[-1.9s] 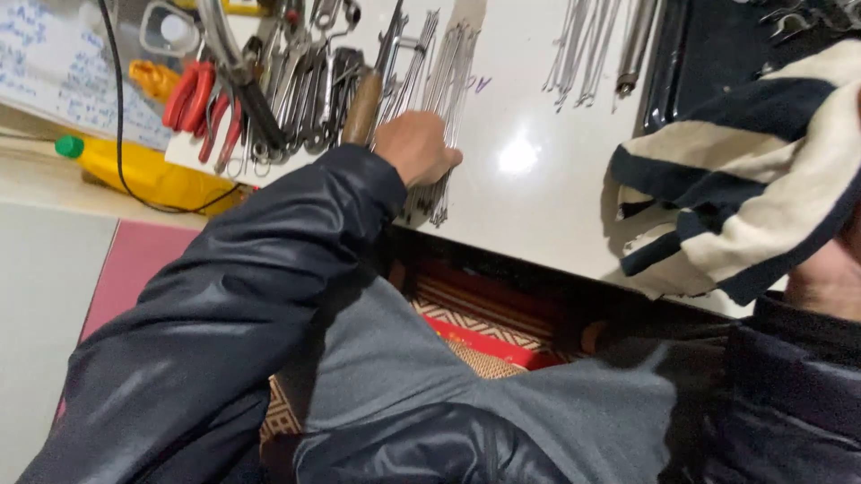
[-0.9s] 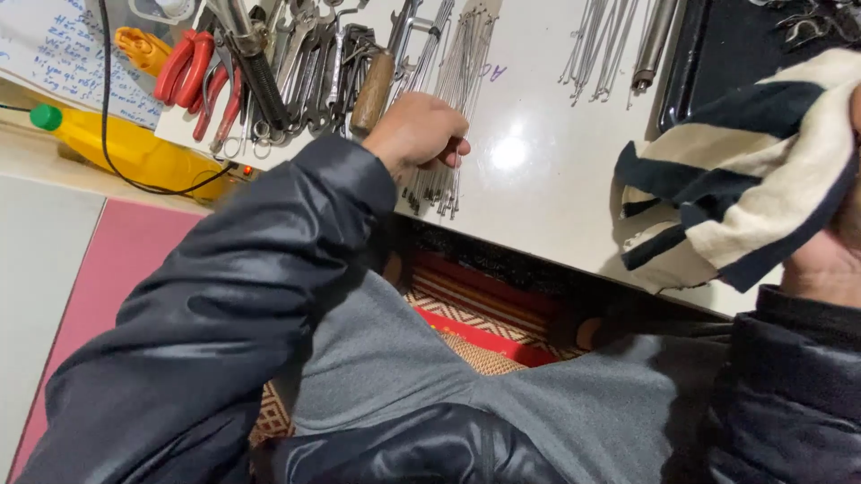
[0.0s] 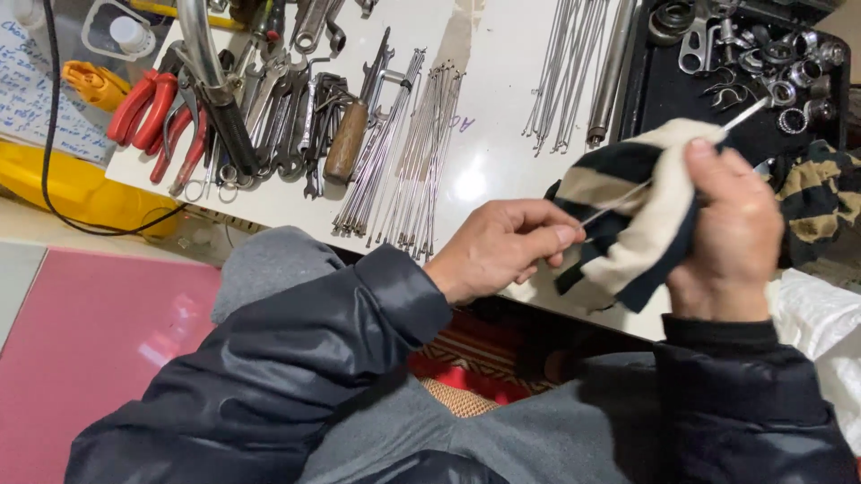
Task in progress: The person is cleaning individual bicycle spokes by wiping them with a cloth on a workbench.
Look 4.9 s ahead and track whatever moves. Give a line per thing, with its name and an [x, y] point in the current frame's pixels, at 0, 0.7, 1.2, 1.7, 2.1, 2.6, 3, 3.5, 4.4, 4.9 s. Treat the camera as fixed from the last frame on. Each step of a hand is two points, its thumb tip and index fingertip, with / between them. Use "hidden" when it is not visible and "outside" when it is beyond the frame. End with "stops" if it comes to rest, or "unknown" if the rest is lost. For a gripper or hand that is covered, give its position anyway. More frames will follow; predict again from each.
black and cream striped cloth: [639, 212] [643, 207] [603, 230] [568, 244] [624, 217] [624, 222] [634, 212] [606, 227] [609, 233] [639, 199]
metal bicycle spoke: [652, 181] [662, 181] [661, 163] [635, 174] [635, 191] [626, 207] [631, 186] [618, 190] [642, 174] [625, 193]
left hand: [569, 235]/[582, 240] [570, 239]/[582, 236] [568, 228]/[580, 226] [552, 227]/[551, 211] [555, 234]/[560, 231] [548, 241]/[553, 243] [542, 234]/[539, 230] [542, 234]/[545, 233] [556, 235]/[565, 244] [551, 226]/[552, 246]
right hand: [692, 148]/[698, 177] [718, 147]/[727, 192] [647, 171]/[670, 219] [595, 189]/[602, 214] [680, 167]/[679, 190] [682, 165]/[677, 194] [707, 152]/[714, 184] [674, 161]/[677, 193] [637, 179]/[638, 207] [733, 144]/[710, 166]

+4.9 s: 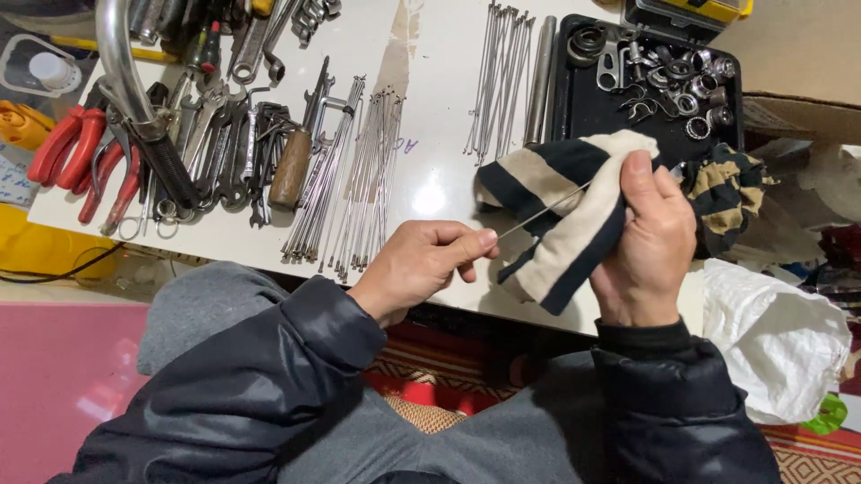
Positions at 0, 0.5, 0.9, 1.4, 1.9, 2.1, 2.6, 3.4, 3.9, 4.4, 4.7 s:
black and cream striped cloth: [568, 208] [587, 207] [573, 262] [565, 250] [553, 256] [571, 249] [556, 268] [542, 259] [522, 277] [505, 209] [542, 188]
metal bicycle spoke: [554, 204] [531, 203] [523, 215] [537, 235] [520, 221] [520, 236] [529, 224] [537, 233] [590, 208] [491, 292] [495, 242]
left hand: [491, 240]/[495, 257] [458, 228]/[447, 249] [449, 227]/[439, 245] [465, 265]/[454, 286] [447, 241]/[432, 259] [446, 251]/[427, 274] [471, 246]/[462, 270] [492, 260]/[484, 288] [487, 222]/[483, 214] [511, 272]/[508, 307] [501, 277]/[508, 295]
right hand: [639, 156]/[623, 176] [645, 157]/[632, 183] [605, 171]/[593, 186] [640, 185]/[625, 200] [618, 195]/[614, 227] [615, 198]/[609, 228] [625, 183]/[596, 177] [586, 194]/[580, 203] [537, 213]/[530, 203] [493, 289]/[499, 242] [554, 226]/[550, 220]

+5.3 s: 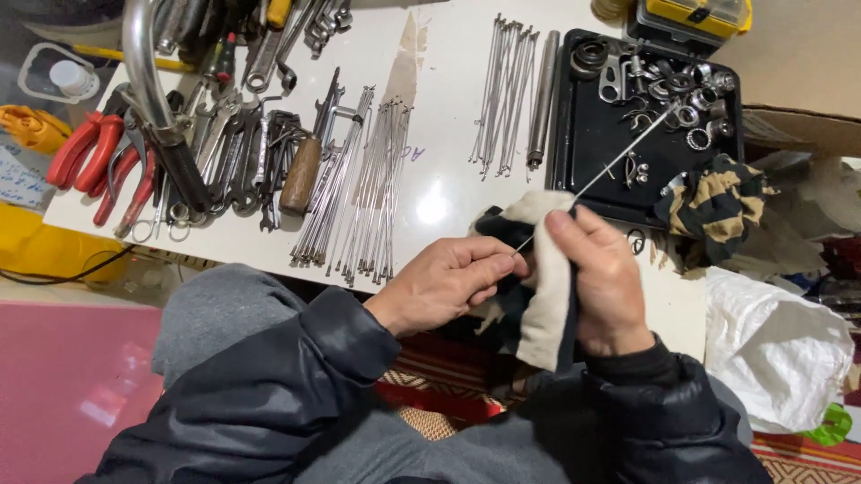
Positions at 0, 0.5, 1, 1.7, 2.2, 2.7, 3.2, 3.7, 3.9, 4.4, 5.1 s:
black and cream striped cloth: [535, 276] [538, 271] [556, 244] [592, 219] [525, 276] [539, 264] [602, 225] [558, 239] [582, 243] [574, 244] [542, 278]
metal bicycle spoke: [579, 196] [580, 196] [602, 191] [616, 215] [601, 172] [599, 178] [579, 230] [568, 248] [567, 242] [479, 228] [442, 241]
left hand: [510, 256]/[525, 269] [504, 252]/[521, 264] [494, 276]/[508, 280] [503, 299]/[511, 305] [510, 264]/[508, 257] [496, 275]/[493, 268] [485, 309]/[484, 309] [489, 334]/[490, 337] [506, 310]/[513, 303] [479, 233]/[468, 251] [489, 238]/[453, 251]
right hand: [558, 208]/[548, 221] [559, 208]/[557, 223] [610, 184]/[609, 197] [678, 167]/[665, 173] [550, 212]/[560, 233] [561, 201]/[569, 226] [651, 171]/[644, 171] [626, 177]/[629, 199] [625, 182]/[621, 194] [615, 193]/[609, 224] [557, 229]/[566, 253]

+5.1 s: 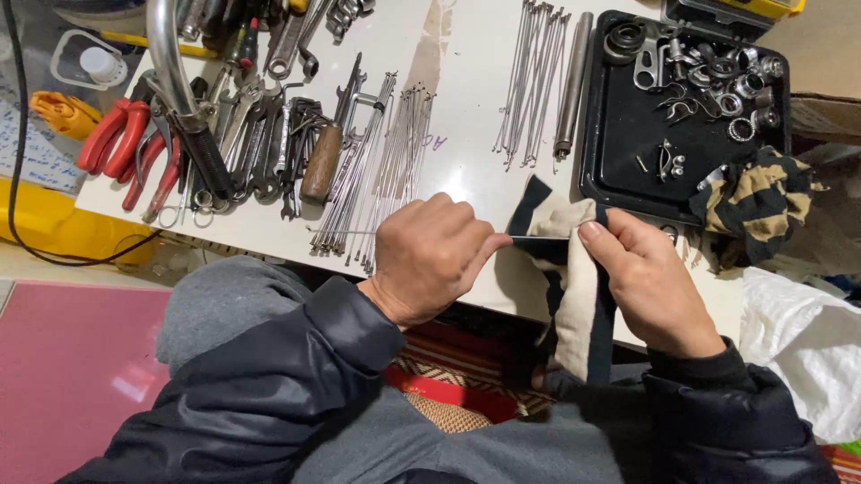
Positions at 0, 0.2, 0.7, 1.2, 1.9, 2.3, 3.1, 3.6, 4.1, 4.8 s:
black and cream striped cloth: [568, 276] [566, 280] [559, 281] [563, 258] [560, 266] [543, 302] [548, 265] [558, 260] [559, 287] [553, 267]
metal bicycle spoke: [464, 235] [469, 235] [451, 241] [482, 253] [476, 256] [483, 248] [485, 245] [493, 242] [501, 246] [483, 250]
left hand: [514, 233]/[475, 246] [506, 231]/[479, 250] [509, 247]/[477, 250] [496, 248]/[477, 264] [501, 252]/[486, 267] [494, 242]/[476, 257] [499, 247]/[482, 256] [508, 242]/[490, 255] [508, 244]/[477, 256] [500, 246]/[470, 271]
right hand: [586, 226]/[594, 250] [588, 225]/[574, 236] [570, 251]/[573, 265] [579, 252]/[574, 256] [587, 254]/[577, 253] [570, 245]/[566, 240] [586, 250]/[573, 241] [595, 239]/[586, 232] [590, 238]/[591, 224] [582, 245]/[571, 233]

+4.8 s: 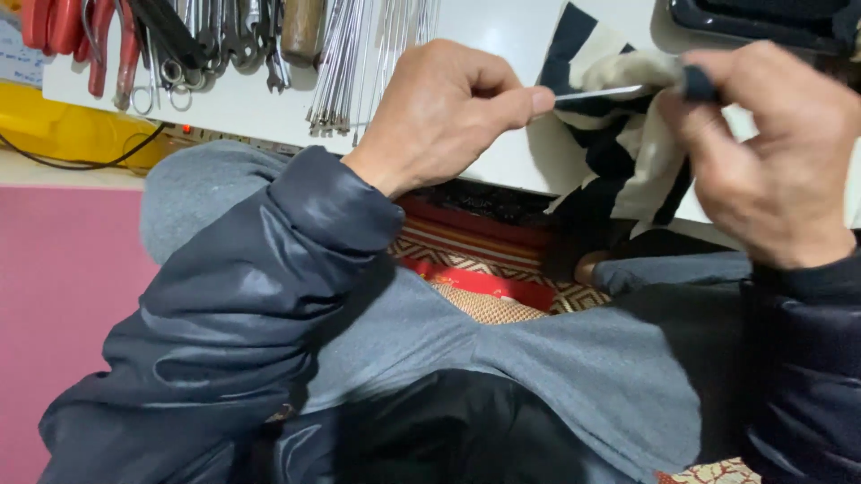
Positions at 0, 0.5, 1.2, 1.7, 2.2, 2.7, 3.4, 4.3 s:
black and cream striped cloth: [626, 121] [634, 168] outside [816, 24] outside [703, 122] [729, 16] [697, 17]
metal bicycle spoke: [525, 102] [489, 102] outside outside outside stops
left hand: [550, 91]/[506, 133] [575, 94]/[529, 104] outside outside outside [740, 64]/[726, 141] [715, 39]/[773, 22] [686, 45]/[731, 61]
right hand: [676, 80]/[660, 64] [681, 84]/[694, 110] outside [841, 8]/outside outside [829, 15]/outside [729, 33]/outside [747, 42]/outside

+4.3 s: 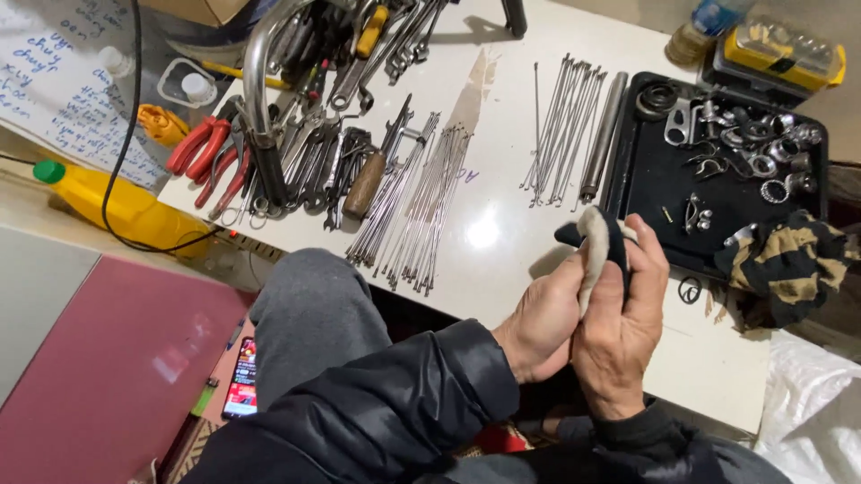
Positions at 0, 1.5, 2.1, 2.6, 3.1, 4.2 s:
black and cream striped cloth: [596, 249] [599, 299] stops
left hand: [591, 263]/[625, 275] [469, 260]/[414, 282] [527, 362]/[568, 286] [556, 321]/[543, 216] [507, 255]/[530, 293] [355, 304]/[423, 292]
right hand: [615, 269]/[618, 241] [668, 292]/[716, 348] [476, 369]/[467, 288] [463, 390]/[510, 239] [481, 312]/[487, 292] [834, 437]/[828, 435]

